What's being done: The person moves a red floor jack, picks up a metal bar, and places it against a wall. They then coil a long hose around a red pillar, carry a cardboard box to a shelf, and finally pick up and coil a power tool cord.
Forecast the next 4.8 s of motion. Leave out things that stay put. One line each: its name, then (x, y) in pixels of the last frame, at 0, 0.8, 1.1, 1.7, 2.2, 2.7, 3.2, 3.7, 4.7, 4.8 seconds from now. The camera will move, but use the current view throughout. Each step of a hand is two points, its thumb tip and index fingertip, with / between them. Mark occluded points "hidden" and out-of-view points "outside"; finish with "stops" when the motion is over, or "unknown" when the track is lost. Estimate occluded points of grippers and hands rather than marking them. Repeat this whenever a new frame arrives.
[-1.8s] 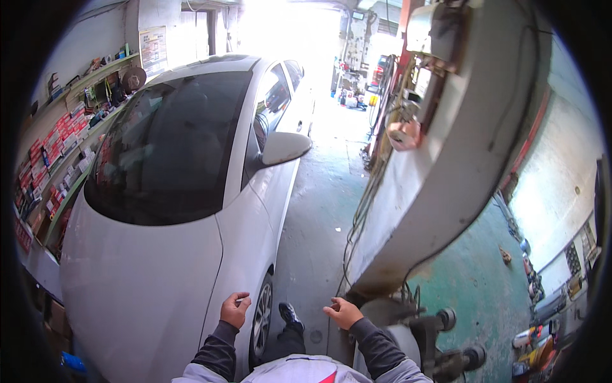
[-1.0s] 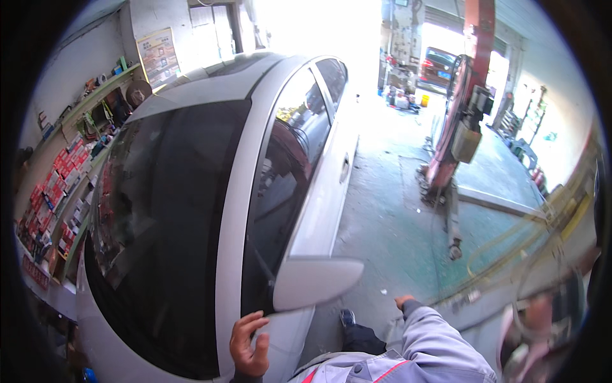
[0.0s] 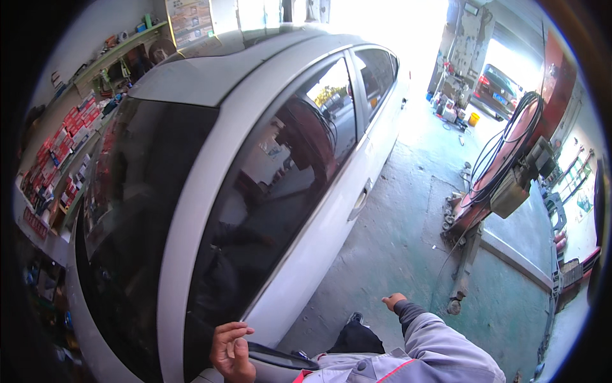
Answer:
left hand: (243, 343)/(246, 332) (398, 206)/(400, 206) (424, 152)/(425, 155) (424, 122)/(424, 125) (432, 101)/(433, 103) (447, 95)/(447, 97) (454, 89)/(454, 90) (458, 83)/(459, 85) (460, 99)/(459, 100) (459, 99)/(459, 101)
right hand: (381, 299)/(389, 301) (428, 324)/(424, 331) (442, 287)/(439, 295) (451, 198)/(452, 207) (460, 155)/(461, 161) (463, 162)/(462, 164) (473, 122)/(473, 126) (475, 138)/(476, 139) (463, 130)/(464, 130) (463, 130)/(464, 131)

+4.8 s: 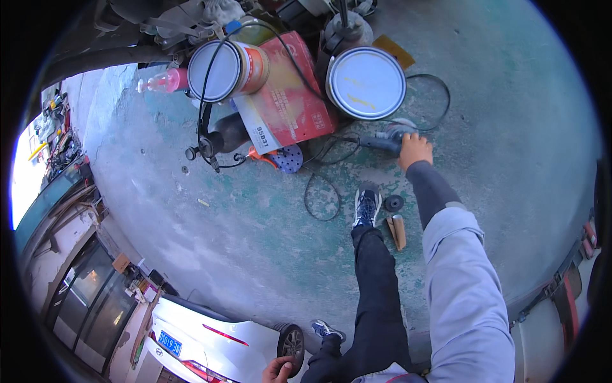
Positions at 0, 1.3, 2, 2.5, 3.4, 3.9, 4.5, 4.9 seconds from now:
dark electric sander with black cord: (392, 142) outside outside outside outside outside outside outside
left hand: (289, 365)/(293, 360) outside outside outside outside outside outside outside
right hand: (404, 155)/(409, 141) outside outside outside/(358, 372) outside/(409, 381) outside outside outside

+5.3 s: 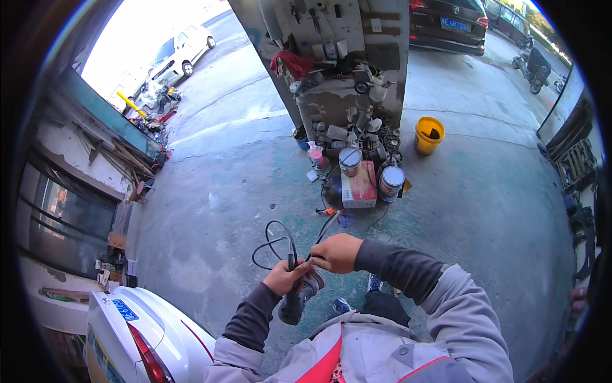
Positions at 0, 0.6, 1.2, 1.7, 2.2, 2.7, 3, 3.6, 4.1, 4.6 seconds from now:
dark electric sander with black cord: (296, 296) (242, 280) (296, 285) (288, 287) (238, 286) (252, 286) (270, 291) (248, 297) (209, 341) (232, 359)
left hand: (306, 263)/(308, 274) (216, 241)/(218, 252) (292, 251)/(302, 260) (288, 255)/(288, 262) (210, 249)/(215, 257) (237, 250)/(240, 258) (254, 255)/(257, 264) (210, 264)/(217, 274) (172, 313)/(182, 322) (193, 339)/(202, 346)
right hand: (315, 264)/(322, 257) (430, 258)/(437, 258) (315, 233)/(324, 229) (350, 240)/(362, 227) (426, 250)/(432, 254) (366, 265)/(369, 261) (351, 250)/(350, 246) (386, 255)/(390, 260) (332, 141)/(338, 137) (297, 271)/(305, 261)

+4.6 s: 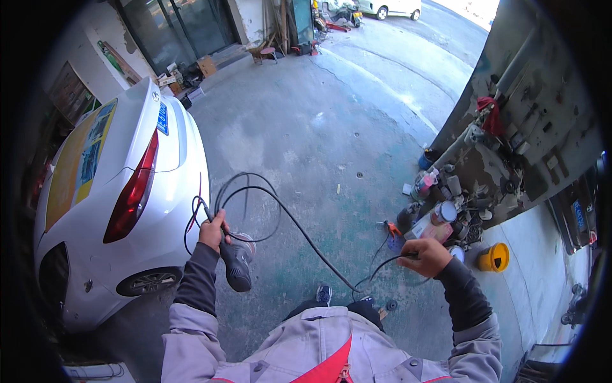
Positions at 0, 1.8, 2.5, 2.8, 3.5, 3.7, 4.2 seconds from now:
dark electric sander with black cord: (237, 261) (418, 275) (406, 356) (389, 341) (385, 372) (383, 379) (382, 382)
left hand: (221, 210)/(222, 225) (453, 257)/(433, 261) (469, 348)/(452, 349) (430, 342)/(417, 339) (399, 382)/(392, 381) outside outside

